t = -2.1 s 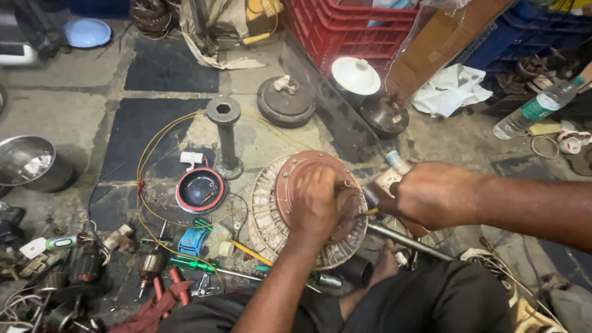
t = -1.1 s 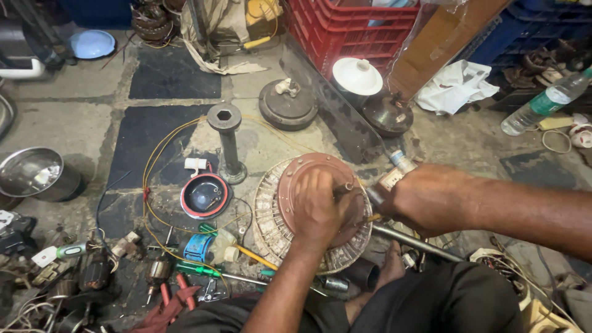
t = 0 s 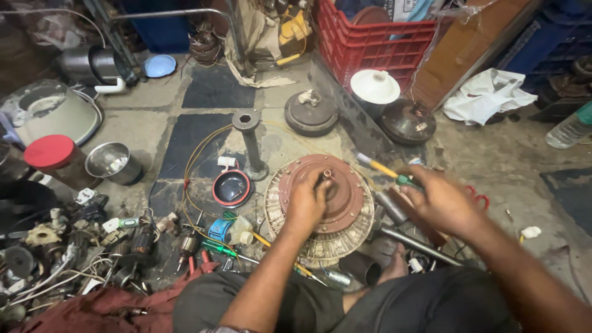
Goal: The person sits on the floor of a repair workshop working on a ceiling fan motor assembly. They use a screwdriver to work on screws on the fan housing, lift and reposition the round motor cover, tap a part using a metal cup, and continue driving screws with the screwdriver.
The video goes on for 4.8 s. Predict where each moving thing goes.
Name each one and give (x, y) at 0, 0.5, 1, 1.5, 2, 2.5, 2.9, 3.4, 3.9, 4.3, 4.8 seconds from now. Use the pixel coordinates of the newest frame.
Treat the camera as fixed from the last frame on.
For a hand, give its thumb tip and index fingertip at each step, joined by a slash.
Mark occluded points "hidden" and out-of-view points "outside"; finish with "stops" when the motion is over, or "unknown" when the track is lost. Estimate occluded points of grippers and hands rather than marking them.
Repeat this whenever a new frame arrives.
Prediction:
green-handled screwdriver with yellow shaft: (398, 177) (363, 175) (362, 243) (404, 192) (390, 171) (385, 172) (372, 167) (372, 165) (374, 176) (372, 180) (369, 182)
left hand: (328, 182)/(327, 170) (340, 177)/(320, 174) (338, 184)/(319, 182) (330, 185)/(328, 175) (340, 182)/(325, 178) (339, 183)/(325, 181) (335, 187)/(331, 177) (341, 186)/(327, 175) (328, 186)/(331, 167) (330, 185)/(329, 173) (343, 180)/(325, 167)
right hand: (402, 194)/(401, 176) (350, 176)/(355, 177) (350, 235)/(352, 236) (415, 203)/(414, 182) (398, 160)/(412, 142) (391, 162)/(403, 146) (368, 149)/(374, 117) (368, 160)/(372, 123) (381, 171)/(369, 146) (378, 175)/(368, 148) (375, 178)/(363, 148)

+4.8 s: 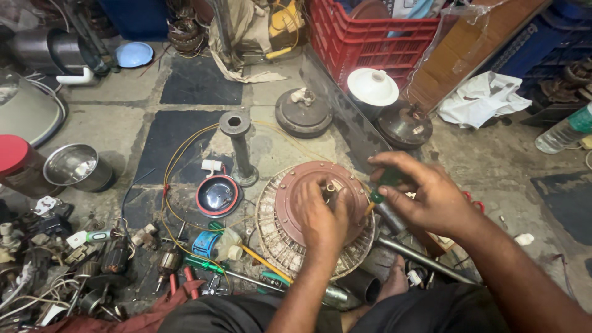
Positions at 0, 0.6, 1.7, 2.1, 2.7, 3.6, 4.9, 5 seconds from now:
green-handled screwdriver with yellow shaft: (376, 197) (347, 243) (373, 158) (374, 157) (371, 157) (364, 147) (414, 170) (417, 188)
left hand: (345, 191)/(325, 177) (336, 200)/(328, 192) (327, 198)/(327, 183) (336, 195)/(320, 182) (335, 196)/(326, 186) (336, 199)/(331, 183) (340, 185)/(333, 176) (346, 184)/(328, 181)
right hand: (384, 193)/(371, 160) (347, 253)/(336, 226) (382, 157)/(390, 118) (381, 155)/(390, 116) (378, 158)/(383, 118) (366, 143)/(371, 108) (413, 148)/(424, 125) (399, 156)/(404, 150)

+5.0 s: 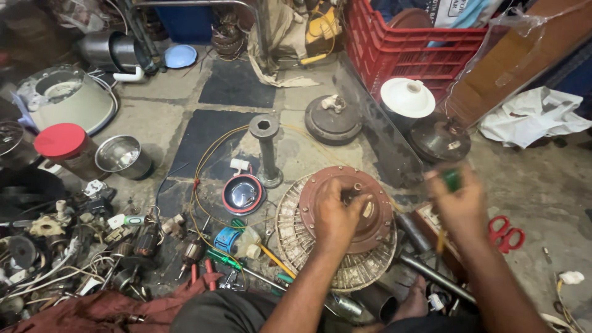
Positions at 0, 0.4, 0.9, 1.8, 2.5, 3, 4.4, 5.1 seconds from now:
round brown ceiling fan motor: (346, 210) (346, 209) (344, 207) (342, 213) (343, 212) (342, 213) (351, 210) (451, 252)
green-handled screwdriver with yellow shaft: (446, 208) (410, 251) (404, 244) (429, 183) (409, 174) (403, 169) hidden hidden
left hand: (368, 197)/(350, 192) (365, 195)/(327, 165) (365, 201)/(338, 165) (345, 204)/(345, 188) (358, 200)/(344, 196) (347, 204)/(343, 191) (332, 216)/(319, 196) outside/(363, 145)
right hand: (428, 172)/(435, 167) (389, 213)/(387, 207) (383, 216)/(387, 219) (447, 182)/(484, 146) (420, 170)/(440, 134) (400, 160)/(423, 139) (394, 143)/(371, 165) outside

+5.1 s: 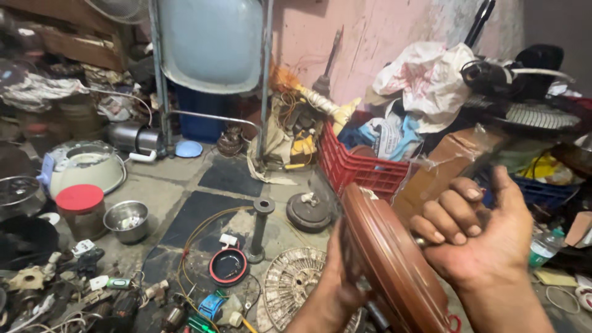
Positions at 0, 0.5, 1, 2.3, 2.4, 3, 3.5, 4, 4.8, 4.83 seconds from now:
round brown ceiling fan motor: (393, 264) (364, 289) (347, 282) (305, 314) (309, 317) (316, 322) (310, 321) (312, 325) stops
left hand: (366, 311)/(345, 216) (319, 264)/(360, 267) (275, 275)/(318, 285) (297, 288)/(321, 285) (288, 286)/(313, 280) (278, 292)/(316, 284) (280, 291)/(309, 282) (293, 294)/(316, 290) (297, 293)/(316, 289) (298, 293)/(317, 290)
right hand: (503, 165)/(481, 201) (456, 173)/(431, 222) (396, 182)/(374, 221) (329, 289)/(325, 273) (334, 291)/(334, 282) (347, 303)/(346, 286) (339, 300)/(339, 282) (338, 299)/(337, 289) (362, 268)/(348, 267) (366, 266)/(348, 266)

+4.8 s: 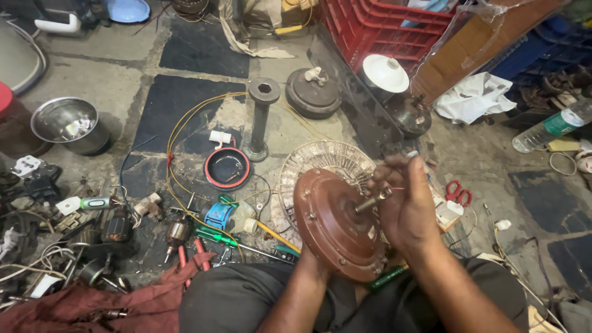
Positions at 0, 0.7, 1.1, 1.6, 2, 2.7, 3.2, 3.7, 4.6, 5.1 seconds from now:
round brown ceiling fan motor: (340, 224) (366, 217) (390, 211) (420, 215) (422, 215) (357, 191) (353, 173) (350, 174) (345, 173) (343, 173)
left hand: (318, 191)/(341, 185) (332, 182)/(347, 159) (365, 162)/(382, 157) (312, 201)/(326, 191) (339, 237)/(340, 186) (334, 190)/(339, 180) (331, 168)/(324, 163) (323, 167)/(309, 153) (313, 164)/(305, 153) (312, 168)/(303, 155)
right hand: (418, 161)/(390, 161) (541, 95)/(493, 134) outside/(523, 161) (520, 127)/(478, 163) (518, 140)/(473, 178) (383, 176)/(378, 157) (371, 165)/(372, 152) (355, 163)/(362, 148) (350, 155)/(354, 145) (352, 158)/(350, 141)

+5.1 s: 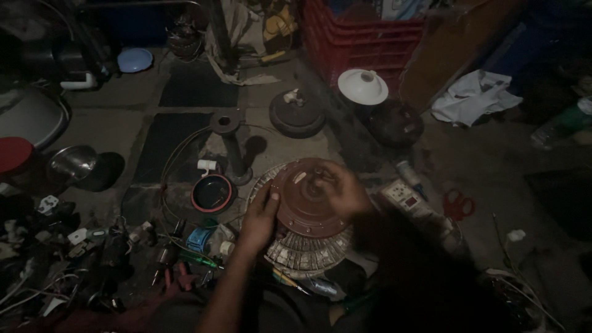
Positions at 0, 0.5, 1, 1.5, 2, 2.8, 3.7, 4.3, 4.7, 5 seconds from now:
left hand: (276, 194)/(273, 181) (276, 194)/(274, 181) (276, 195)/(275, 180) (277, 196)/(274, 182) (277, 196)/(275, 182) (268, 189)/(262, 174) (306, 192)/(305, 177) (312, 196)/(309, 171) (313, 190)/(301, 177) (310, 192)/(312, 174)
right hand: (318, 182)/(315, 164) (301, 180)/(322, 167) (306, 183)/(316, 173) (314, 183)/(316, 166) (316, 182)/(318, 171) (346, 207)/(354, 185) (338, 226)/(341, 205) stops

